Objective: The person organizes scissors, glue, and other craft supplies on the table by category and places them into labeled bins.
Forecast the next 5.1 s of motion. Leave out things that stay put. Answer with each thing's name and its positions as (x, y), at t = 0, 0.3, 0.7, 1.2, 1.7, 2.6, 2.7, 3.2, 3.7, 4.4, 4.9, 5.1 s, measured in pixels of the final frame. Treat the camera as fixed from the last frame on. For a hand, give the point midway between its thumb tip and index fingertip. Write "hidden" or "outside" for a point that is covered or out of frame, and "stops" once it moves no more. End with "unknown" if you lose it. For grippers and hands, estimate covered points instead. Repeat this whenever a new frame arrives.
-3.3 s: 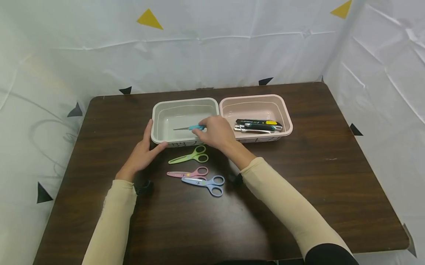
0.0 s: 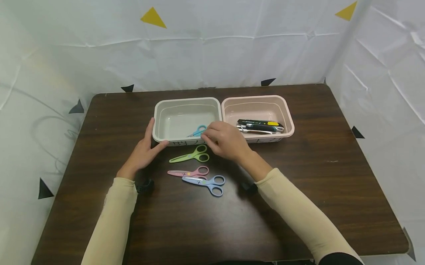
light blue scissors: (205, 183) (205, 183) (205, 183) (205, 183) (205, 183) (205, 183) (205, 183) (204, 182) (201, 175) (196, 136) (196, 126) (194, 128)
right hand: (206, 138) (204, 150) (200, 171) (204, 182) (208, 184) (209, 183) (209, 183) (209, 183) (207, 176) (204, 142) (202, 131) (200, 132)

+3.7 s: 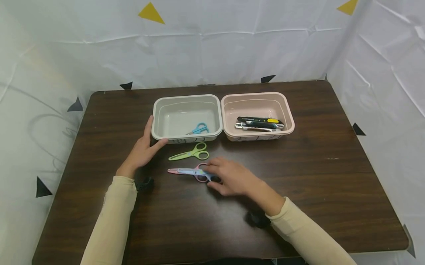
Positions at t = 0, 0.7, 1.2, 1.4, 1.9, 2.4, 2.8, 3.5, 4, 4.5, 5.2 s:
light blue scissors: (201, 173) (195, 134) (194, 124) (193, 126) (189, 127) (189, 126) hidden hidden hidden hidden hidden
right hand: (207, 174) (203, 140) (201, 129) (199, 130) (195, 130) (194, 129) (196, 128) (197, 128) (197, 126) (195, 126) (187, 154)

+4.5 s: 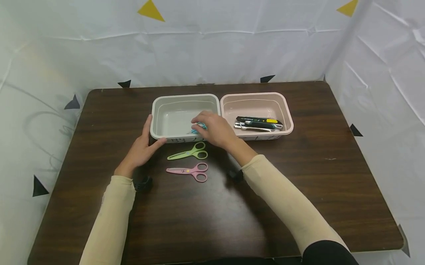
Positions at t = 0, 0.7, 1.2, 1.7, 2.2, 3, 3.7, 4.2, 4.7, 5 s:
pink scissors: (189, 171) (189, 171) (189, 171) (189, 171) (188, 172) (189, 171) (191, 174) (191, 173) (189, 169) (188, 152)
right hand: (194, 125) (187, 153) (193, 172) (194, 176) (194, 174) (195, 174) (197, 176) (199, 176) (199, 173) (198, 158)

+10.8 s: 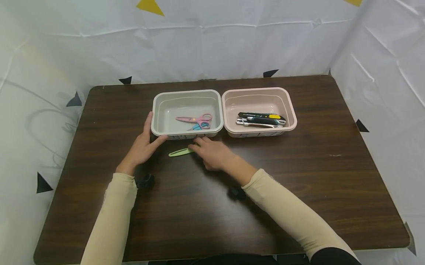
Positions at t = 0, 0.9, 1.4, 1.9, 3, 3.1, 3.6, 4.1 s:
green scissors: (190, 150) (193, 153) (193, 153) (194, 155) (200, 161) (198, 158) (191, 132) (190, 115)
right hand: (199, 151) (202, 155) (204, 156) (205, 158) (211, 162) (210, 160) (202, 136) (200, 121)

